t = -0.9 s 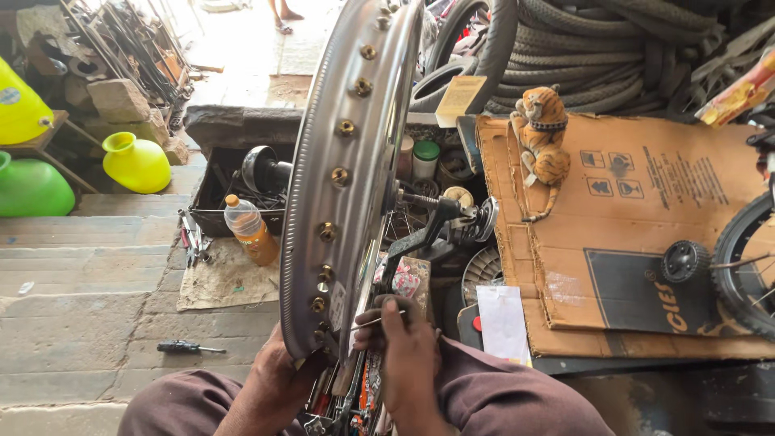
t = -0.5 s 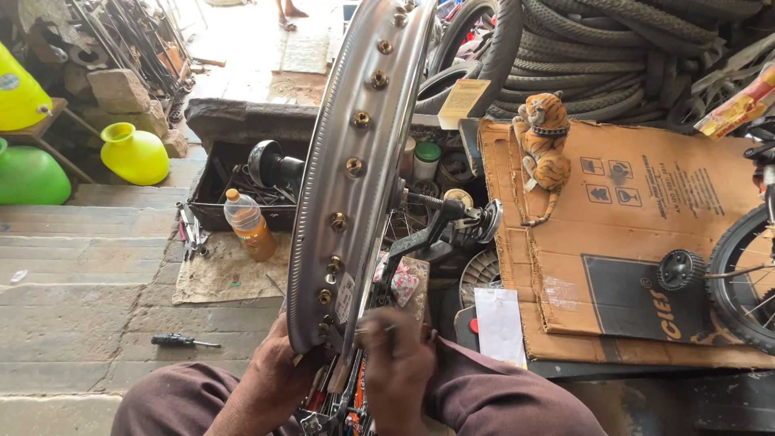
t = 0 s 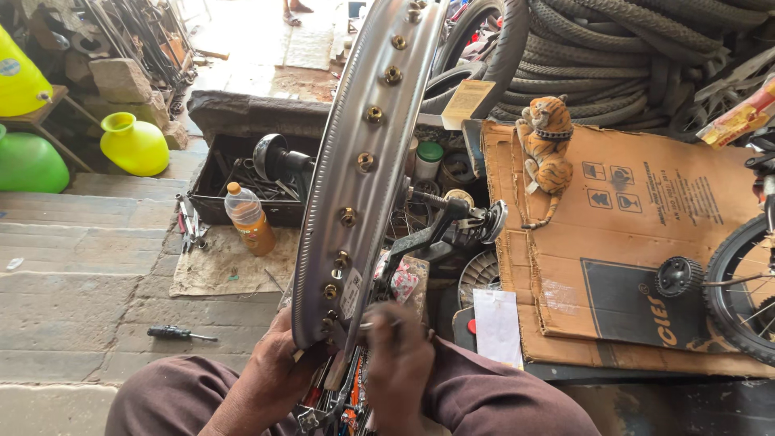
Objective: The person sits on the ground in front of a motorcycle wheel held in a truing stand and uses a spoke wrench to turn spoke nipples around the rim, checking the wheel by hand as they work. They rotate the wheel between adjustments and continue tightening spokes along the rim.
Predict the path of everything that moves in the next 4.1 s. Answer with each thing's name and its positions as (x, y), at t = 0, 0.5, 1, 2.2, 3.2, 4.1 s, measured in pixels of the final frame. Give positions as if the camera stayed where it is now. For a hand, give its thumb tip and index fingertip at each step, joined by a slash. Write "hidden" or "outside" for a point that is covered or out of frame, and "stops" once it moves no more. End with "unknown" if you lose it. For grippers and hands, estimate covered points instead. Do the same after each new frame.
small metal spoke wrench: (371, 325) (372, 323) (372, 319) hidden (370, 325) (382, 312)
right hand: (384, 312)/(380, 310) (386, 315)/(380, 312) (387, 312)/(381, 309) (371, 318)/(371, 309) (379, 315)/(373, 312) (408, 296)/(392, 295)

